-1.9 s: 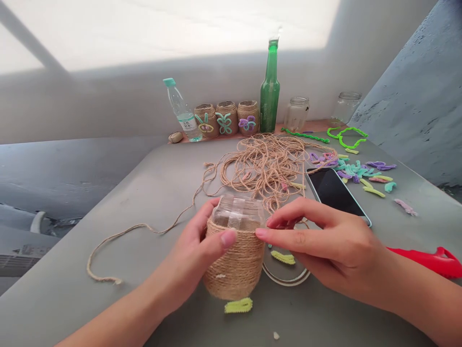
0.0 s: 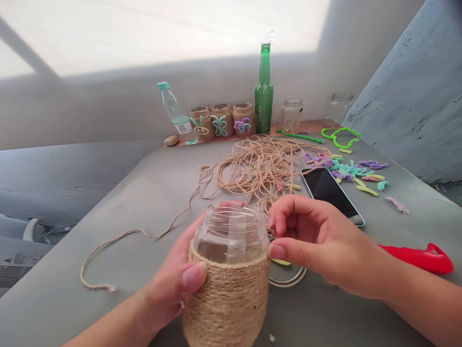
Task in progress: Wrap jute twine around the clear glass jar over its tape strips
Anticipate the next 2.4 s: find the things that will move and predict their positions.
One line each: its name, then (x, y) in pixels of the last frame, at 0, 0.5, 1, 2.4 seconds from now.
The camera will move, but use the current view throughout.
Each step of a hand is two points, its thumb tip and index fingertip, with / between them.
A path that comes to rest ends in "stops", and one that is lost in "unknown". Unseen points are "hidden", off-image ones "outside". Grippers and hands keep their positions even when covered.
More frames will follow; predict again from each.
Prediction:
twine-wrapped clear glass jar: (228, 278) (233, 267) (237, 263) (232, 216)
left hand: (210, 263)/(244, 209) (209, 249)/(240, 205) (246, 271)/(250, 204) (208, 208)/(235, 195)
right hand: (268, 268)/(282, 238) (266, 247)/(253, 204) (268, 240)/(248, 203) (270, 226)/(267, 235)

